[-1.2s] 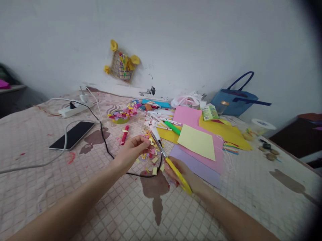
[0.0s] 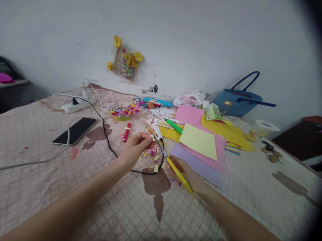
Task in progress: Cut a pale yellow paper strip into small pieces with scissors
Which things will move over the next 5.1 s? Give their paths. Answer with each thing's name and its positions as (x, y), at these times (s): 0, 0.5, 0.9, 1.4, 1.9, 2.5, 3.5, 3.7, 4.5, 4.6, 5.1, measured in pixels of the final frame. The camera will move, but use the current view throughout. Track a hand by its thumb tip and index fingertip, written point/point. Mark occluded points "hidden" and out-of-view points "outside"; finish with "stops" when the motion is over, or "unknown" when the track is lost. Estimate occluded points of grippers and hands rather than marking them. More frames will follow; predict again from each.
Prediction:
yellow and red handled scissors: (168, 158) (168, 158) (168, 158) (168, 158) (168, 160) (168, 160) (169, 156) (170, 153) (171, 151) stops
small pale yellow paper piece: (153, 138) (153, 137) (152, 137) (150, 138) (150, 139) (149, 140) (149, 140) (151, 142) (137, 156) (137, 156) hidden
left hand: (153, 138)/(151, 141) (153, 138)/(151, 140) (152, 138)/(151, 140) (151, 138)/(148, 140) (150, 139)/(147, 141) (150, 139)/(147, 141) (150, 140)/(147, 140) (152, 142)/(149, 143) (140, 149)/(137, 152) (142, 147)/(140, 149) (156, 169)/(161, 166)
right hand: (163, 168)/(170, 170) (163, 168)/(170, 171) (164, 166)/(171, 170) (164, 168)/(172, 170) (163, 170)/(171, 171) (165, 170)/(170, 171) (165, 164)/(172, 168) (168, 159)/(171, 167) (169, 158)/(174, 168) stops

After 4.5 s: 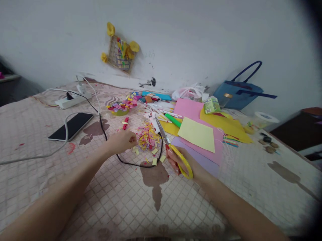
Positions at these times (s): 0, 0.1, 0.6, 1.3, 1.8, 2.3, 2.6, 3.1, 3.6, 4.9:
yellow and red handled scissors: (168, 144) (168, 143) (170, 143) (169, 143) (170, 141) (172, 142) stops
small pale yellow paper piece: (154, 162) (154, 162) (155, 162) (154, 162) (160, 152) (162, 158) (163, 157) (163, 156) stops
left hand: (138, 143)/(135, 146) (140, 141)/(138, 143) (154, 162)/(159, 159) (154, 160)/(156, 160) (160, 152)/(156, 148) (165, 158)/(159, 159) (165, 155)/(160, 159) (164, 154)/(160, 158) (167, 163)/(163, 164) (164, 152)/(158, 155)
right hand: (167, 150)/(171, 161) (167, 150)/(172, 161) (167, 148)/(171, 158) (166, 148)/(172, 159) (161, 156)/(168, 152) (162, 155)/(168, 151) (163, 154)/(168, 153) (163, 154)/(168, 153) (163, 155)/(169, 151) (164, 151)/(167, 152)

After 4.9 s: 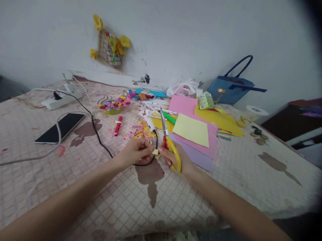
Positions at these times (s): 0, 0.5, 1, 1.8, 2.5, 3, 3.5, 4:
yellow and red handled scissors: (167, 137) (165, 137) (161, 144) (158, 149) stops
small pale yellow paper piece: (155, 152) (155, 151) (146, 133) (141, 128) (142, 129) (141, 128) (141, 128) (138, 130)
left hand: (158, 150)/(152, 153) (157, 153)/(153, 154) (147, 134)/(144, 136) (141, 129)/(139, 132) (142, 130)/(140, 132) (142, 129)/(140, 132) (141, 129)/(139, 131) (138, 131)/(136, 132)
right hand: (158, 149)/(162, 149) (157, 150)/(161, 149) (157, 153)/(160, 158) (155, 159)/(162, 162) (153, 159)/(160, 161) (154, 158)/(161, 161) (153, 160)/(161, 162) (153, 161)/(161, 163)

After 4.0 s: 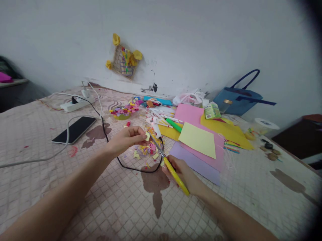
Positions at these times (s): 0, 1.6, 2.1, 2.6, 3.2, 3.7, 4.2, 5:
yellow and red handled scissors: (165, 158) (174, 145) (171, 148) (165, 156) stops
small pale yellow paper piece: (147, 137) (163, 163) (158, 149) (149, 134) stops
left hand: (148, 137)/(145, 138) (165, 162)/(162, 161) (161, 150)/(156, 154) (150, 134)/(148, 138) stops
right hand: (160, 168)/(168, 171) (165, 158)/(168, 159) (167, 154)/(168, 162) (161, 165)/(167, 169) stops

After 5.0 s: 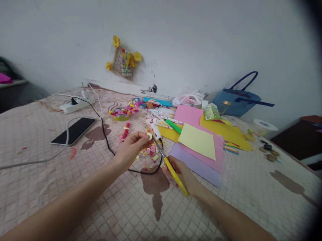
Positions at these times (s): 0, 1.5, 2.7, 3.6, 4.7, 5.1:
small pale yellow paper piece: (149, 136) (148, 134) (147, 133) (145, 133) (143, 135) (142, 135)
left hand: (150, 137)/(148, 139) (150, 137)/(147, 138) (146, 133)/(144, 135) (144, 131)/(142, 134) stops

